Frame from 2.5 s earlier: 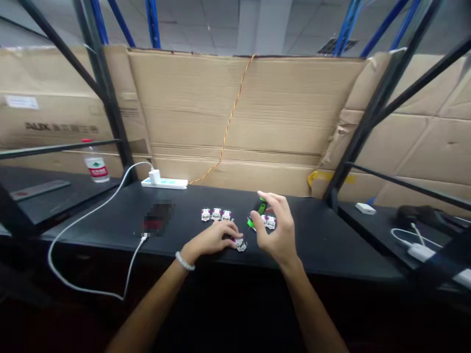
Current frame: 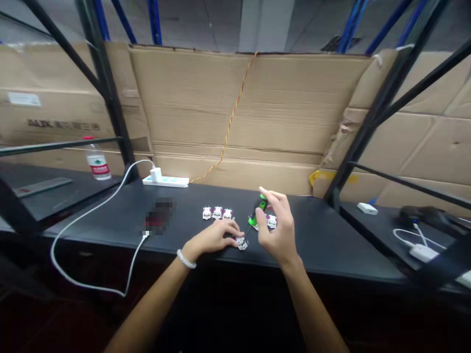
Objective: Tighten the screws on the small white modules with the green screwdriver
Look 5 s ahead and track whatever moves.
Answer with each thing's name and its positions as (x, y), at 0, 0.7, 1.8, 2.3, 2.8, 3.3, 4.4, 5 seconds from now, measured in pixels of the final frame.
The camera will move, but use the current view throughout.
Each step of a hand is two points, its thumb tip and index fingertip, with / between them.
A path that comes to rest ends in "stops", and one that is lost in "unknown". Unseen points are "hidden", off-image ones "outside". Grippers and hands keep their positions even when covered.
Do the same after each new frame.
green and black screwdriver: (256, 212) (256, 212) (261, 213) (263, 214) (263, 214) (266, 214) (271, 215) (272, 214)
left hand: (239, 245)/(244, 241) (239, 245)/(244, 241) (239, 245)/(244, 241) (239, 245)/(244, 241) (239, 245)/(244, 241) (239, 245)/(245, 241) (246, 252)/(250, 240) (248, 250)/(247, 248)
right hand: (259, 210)/(257, 191) (255, 209)/(257, 192) (263, 210)/(265, 185) (263, 210)/(269, 186) (263, 214)/(272, 187) (266, 214)/(276, 188) (273, 213)/(281, 192) (274, 214)/(282, 193)

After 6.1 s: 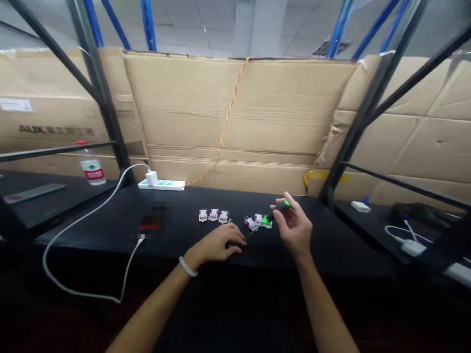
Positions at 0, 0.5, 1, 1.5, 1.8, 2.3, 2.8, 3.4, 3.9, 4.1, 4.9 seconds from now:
green and black screwdriver: (273, 215) (281, 214) (281, 215) (281, 215) (286, 214) (288, 213) (293, 214) (278, 218) (279, 221) stops
small white module: (233, 243) (234, 243) (235, 243) hidden hidden hidden (236, 218) stops
small white module: (252, 225) (252, 225) (252, 225) (252, 225) (252, 225) (252, 225) (252, 228) (247, 246) (249, 250) stops
left hand: (244, 252)/(248, 249) (243, 251)/(248, 246) (243, 250)/(246, 248) (245, 249)/(244, 250) (245, 242)/(245, 240) (241, 230)/(241, 226) (251, 240)/(255, 231) (252, 258)/(248, 248) (252, 263)/(250, 252) stops
right hand: (275, 212)/(283, 194) (284, 210)/(293, 192) (284, 210)/(292, 193) (284, 211)/(292, 194) (288, 209)/(296, 194) (290, 209)/(298, 194) (296, 209)/(305, 194) (281, 211)/(285, 201) (280, 215)/(286, 204) (278, 217)/(284, 204) (276, 218)/(286, 204)

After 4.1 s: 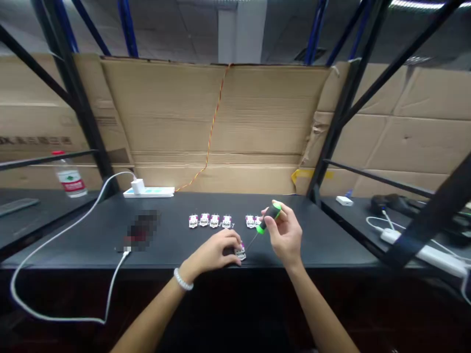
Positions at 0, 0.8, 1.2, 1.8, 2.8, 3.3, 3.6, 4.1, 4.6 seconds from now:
left hand: (245, 266)/(242, 255) (245, 265)/(242, 255) (246, 265)/(242, 255) (247, 265)/(239, 257) (246, 268)/(245, 249) (246, 268)/(243, 252) (238, 259)/(241, 256) (235, 255)/(241, 255) (234, 256)/(244, 250)
right hand: (265, 217)/(271, 204) (264, 218)/(273, 204) (260, 220)/(273, 206) (260, 219)/(262, 202) (263, 217)/(264, 202) (262, 216)/(264, 200) (263, 217)/(265, 202) (264, 217)/(265, 202) (262, 219)/(263, 199)

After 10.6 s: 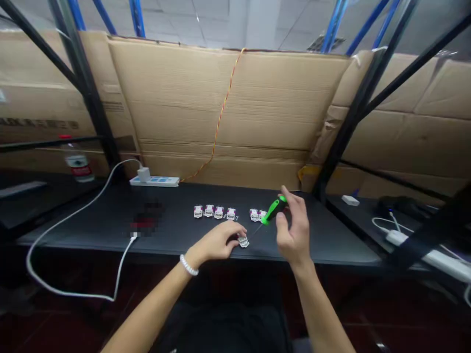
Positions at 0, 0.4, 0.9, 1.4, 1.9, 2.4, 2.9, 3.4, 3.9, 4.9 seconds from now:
small white module: (244, 241) (244, 241) (244, 241) (243, 241) (240, 239) (235, 236) (234, 236) (233, 237) (234, 238) (236, 240)
left hand: (236, 243)/(246, 240) (237, 243)/(246, 240) (237, 243)/(246, 240) (237, 242)/(246, 240) (244, 243)/(245, 240) (240, 240)/(239, 245) (242, 238)/(242, 241) (244, 239)/(241, 240) (243, 236)/(240, 240) (240, 229)/(244, 233)

